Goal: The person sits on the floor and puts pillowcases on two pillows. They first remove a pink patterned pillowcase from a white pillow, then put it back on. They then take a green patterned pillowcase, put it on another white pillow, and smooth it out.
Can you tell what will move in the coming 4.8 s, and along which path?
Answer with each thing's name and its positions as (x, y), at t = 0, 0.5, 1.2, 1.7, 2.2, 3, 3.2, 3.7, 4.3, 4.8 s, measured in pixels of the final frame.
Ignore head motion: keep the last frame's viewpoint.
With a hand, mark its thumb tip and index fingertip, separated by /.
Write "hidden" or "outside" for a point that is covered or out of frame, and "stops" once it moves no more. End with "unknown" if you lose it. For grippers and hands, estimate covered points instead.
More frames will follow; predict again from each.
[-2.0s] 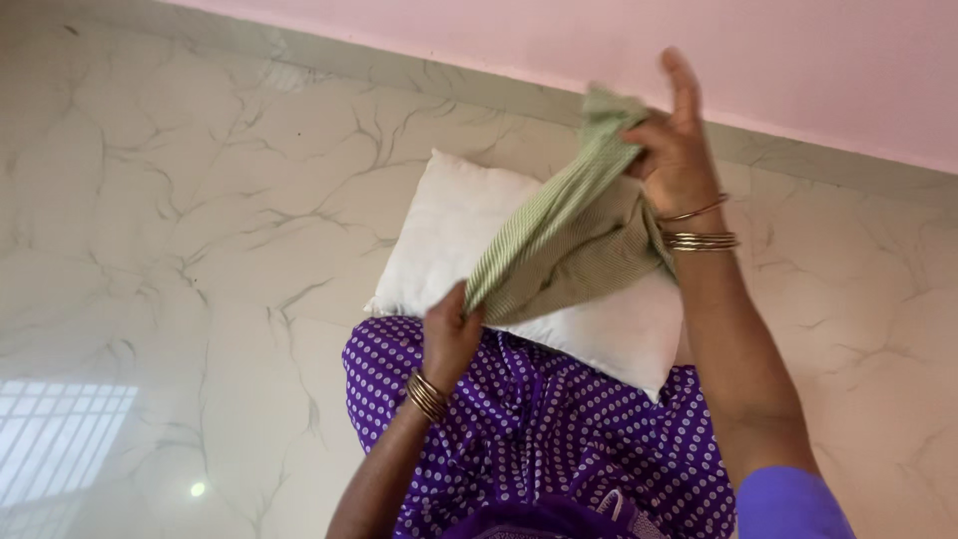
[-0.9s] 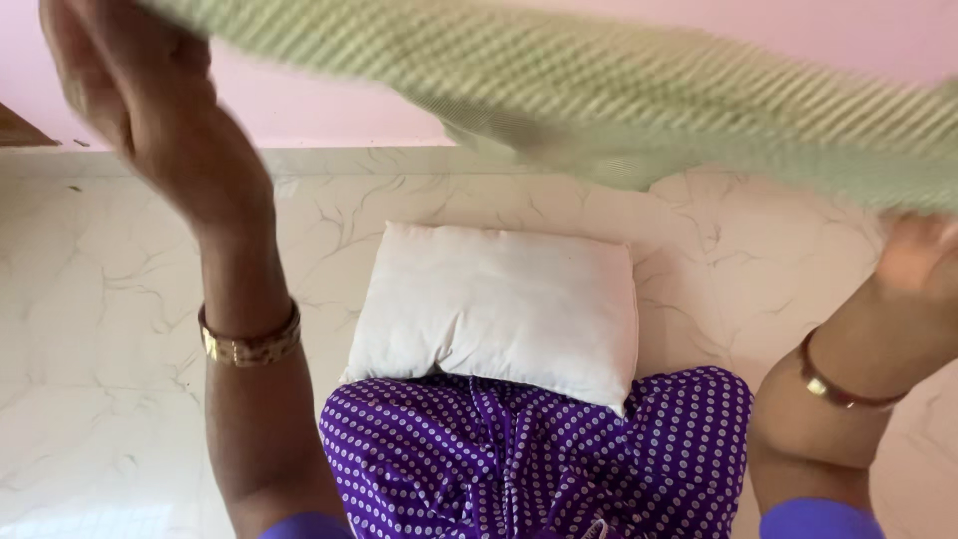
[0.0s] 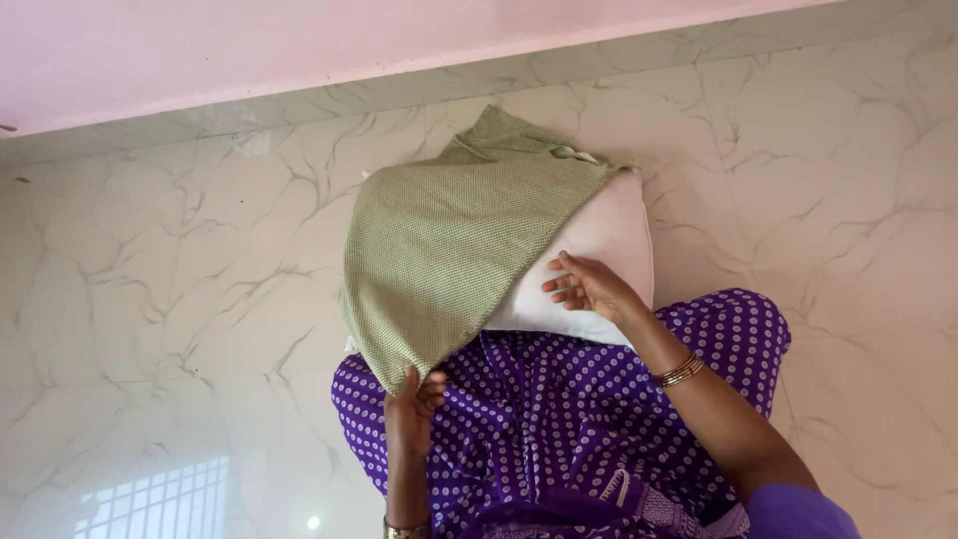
green checked pillowcase: (457, 232) (457, 207) (531, 223) (512, 216) (521, 205) (497, 193) stops
left hand: (410, 372)/(429, 371) (312, 293)/(334, 297) (415, 283)/(448, 280) (512, 324)/(519, 328) (445, 301)/(457, 304) (389, 307)/(382, 303) (419, 294)/(413, 288) (426, 285)/(423, 273) (445, 281)/(436, 276) (410, 295)/(408, 293)
right hand: (567, 253)/(555, 266) (604, 84)/(601, 84) (511, 431)/(496, 413) (659, 228)/(661, 231) (642, 207)/(641, 211) (654, 223)/(654, 218) (624, 243)/(622, 232) (573, 259)/(591, 228) (582, 241)/(603, 220) (558, 248)/(569, 225)

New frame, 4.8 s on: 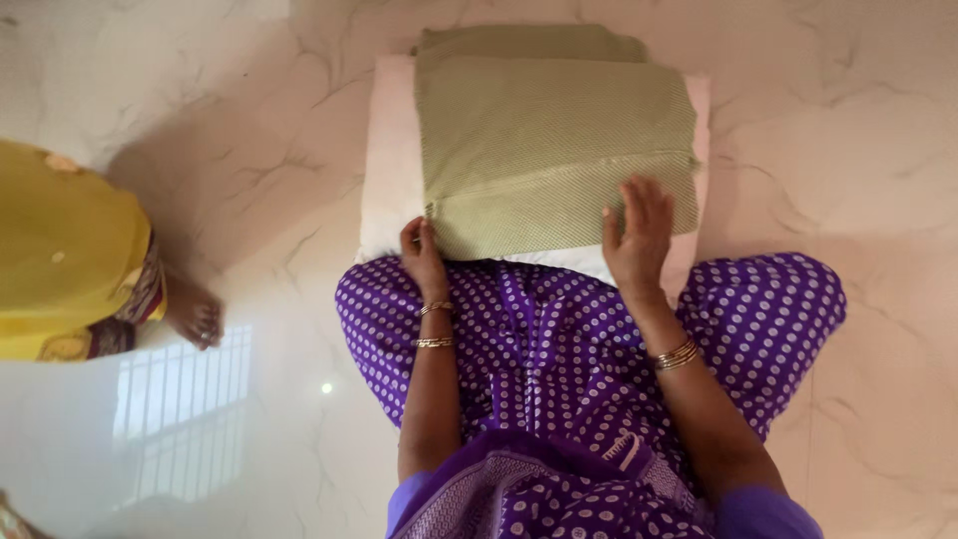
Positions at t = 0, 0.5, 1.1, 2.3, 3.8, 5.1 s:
green checked pillowcase: (551, 142) (540, 146) (534, 148) (570, 181) (530, 254) (544, 185)
left hand: (424, 222)/(423, 219) (425, 223)/(433, 222) (442, 227)/(442, 222) (435, 237)/(442, 233) (356, 330)/(352, 322) (420, 107)/(406, 114)
right hand: (605, 207)/(624, 181) (430, 247)/(435, 213) (476, 245)/(491, 205) (699, 227)/(694, 232) (826, 342)/(818, 330) (641, 80)/(655, 105)

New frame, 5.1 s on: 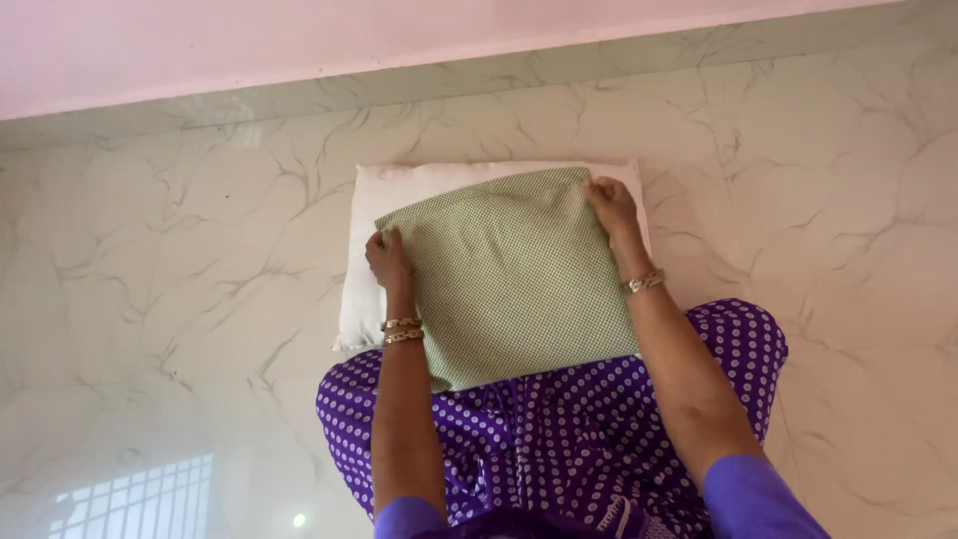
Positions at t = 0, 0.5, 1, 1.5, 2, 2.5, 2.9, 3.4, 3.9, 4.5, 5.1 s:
green checked pillowcase: (512, 280) (510, 283) (534, 300) (533, 292) (530, 292) (530, 294) (545, 177) (516, 248) (516, 248) (543, 241) (541, 271)
left hand: (391, 223)/(379, 230) (387, 236)/(381, 235) (390, 243)/(394, 238) (406, 248)/(401, 245) (389, 229)/(387, 229) (393, 221)/(391, 223) (297, 190)/(295, 184) (371, 297)/(341, 303) (361, 350)/(356, 348) (434, 305)/(436, 326) (378, 252)/(389, 271)
right hand: (581, 183)/(597, 200) (586, 197)/(598, 192) (601, 186)/(608, 184) (610, 182)/(615, 181) (605, 184)/(608, 180) (620, 189)/(626, 179) (808, 159)/(803, 154) (653, 287)/(672, 276) (686, 266)/(687, 266) (693, 269)/(690, 278) (681, 203)/(680, 209)

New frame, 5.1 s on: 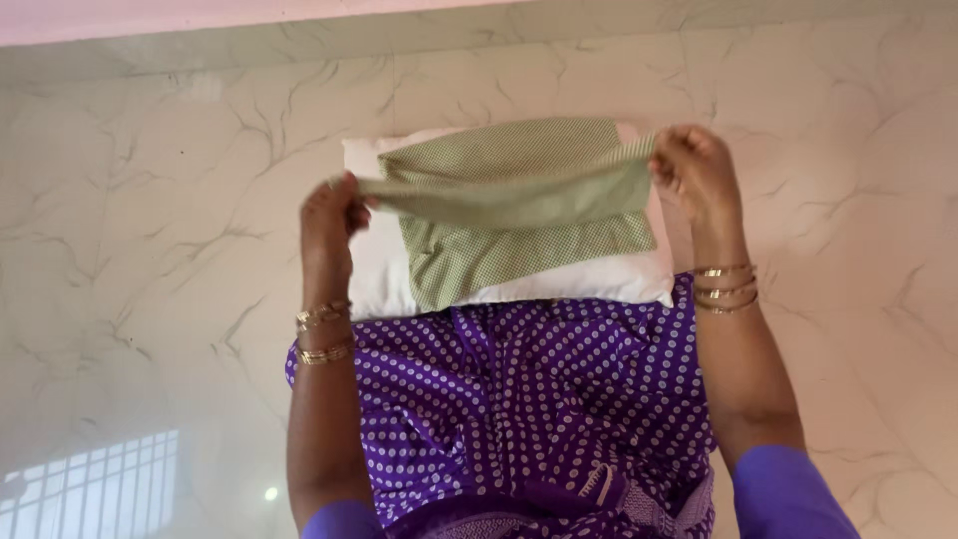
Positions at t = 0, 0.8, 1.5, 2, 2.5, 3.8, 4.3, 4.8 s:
green checked pillowcase: (516, 198) (512, 180) (515, 186) (508, 207) (506, 161) (504, 199) stops
left hand: (343, 165)/(355, 188) (385, 262)/(393, 274) (410, 285)/(411, 298) (362, 277)/(363, 285) (275, 112)/(298, 95) (411, 125)/(383, 106) (419, 137)/(391, 120) (406, 224)/(387, 208)
right hand: (662, 130)/(660, 137) (676, 202)/(674, 202) (662, 232)/(660, 235) (692, 231)/(691, 230) (678, 38)/(691, 23) (544, 91)/(565, 69) (550, 101)/(571, 78) (609, 184)/(632, 165)

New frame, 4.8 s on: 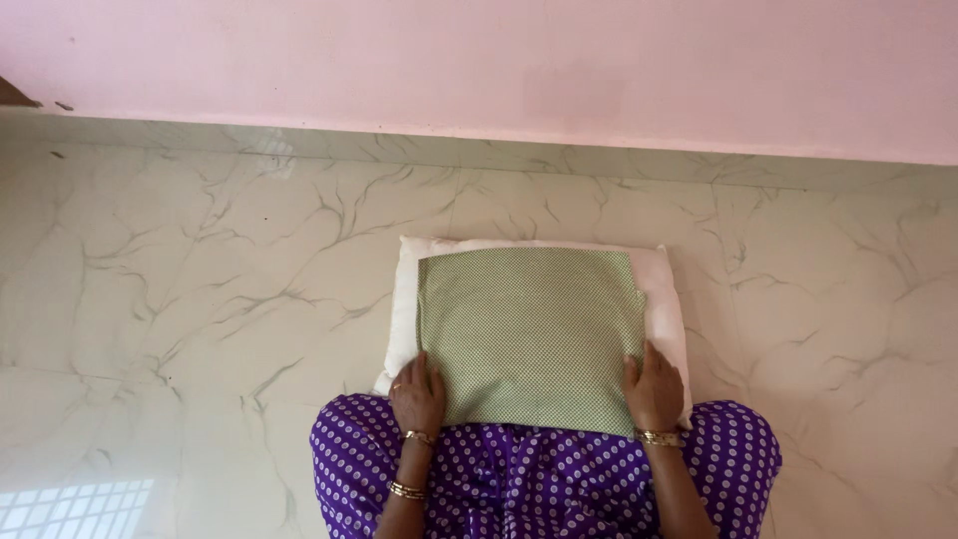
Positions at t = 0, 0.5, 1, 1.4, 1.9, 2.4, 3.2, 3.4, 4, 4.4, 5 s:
green checked pillowcase: (530, 341) (540, 346) (540, 343) (540, 343) (540, 343) (540, 343) (540, 343) (540, 343) (540, 343) (540, 343) (594, 433)
left hand: (433, 370)/(419, 352) (412, 334)/(403, 323) (386, 387)/(381, 379) (498, 391)/(483, 361) (490, 350)/(478, 354) (491, 341)/(481, 339) (497, 284)/(477, 264) (500, 286)/(480, 266) (462, 331)/(440, 309) (427, 365)/(400, 350) (367, 459)/(379, 461)
right hand: (627, 357)/(650, 341) (685, 370)/(693, 348) (680, 377)/(680, 366) (584, 385)/(599, 357) (553, 338)/(563, 319) unknown

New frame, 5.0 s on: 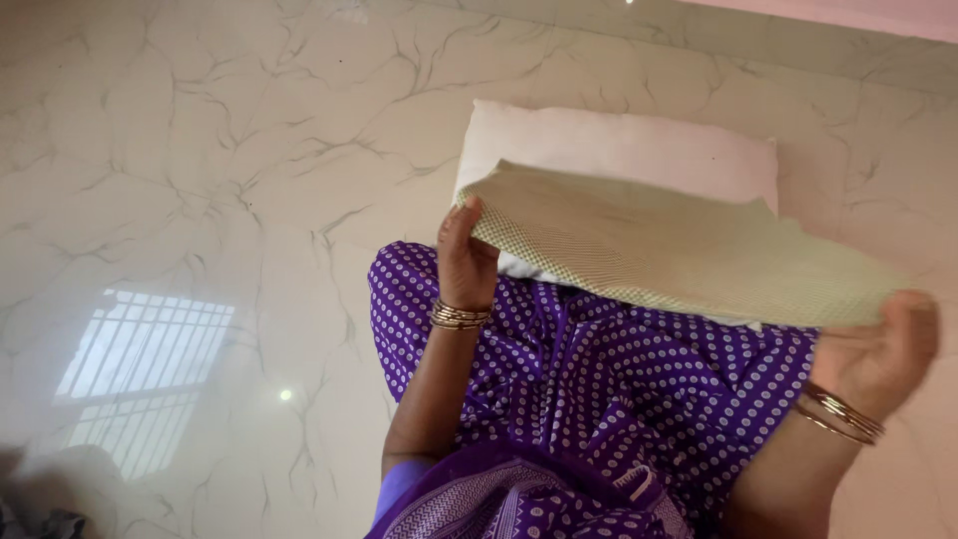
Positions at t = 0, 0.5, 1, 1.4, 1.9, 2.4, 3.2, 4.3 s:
green checked pillowcase: (674, 252) (632, 172) (632, 172) (632, 172) (632, 172) (632, 172) (629, 178) (614, 204)
left hand: (472, 209)/(481, 214) (583, 114)/(570, 90) (571, 140)/(553, 116) (587, 107)/(567, 83) (577, 147)/(559, 123) (529, 178)/(505, 158) (499, 240)/(484, 234) (495, 250)/(487, 252)
right hand: (875, 302)/(861, 304) (700, 136)/(718, 125) (679, 159)/(717, 145) (690, 101)/(713, 91) (675, 144)/(704, 129) (723, 206)/(750, 201) (747, 242)/(754, 250) (744, 260)/(756, 264)

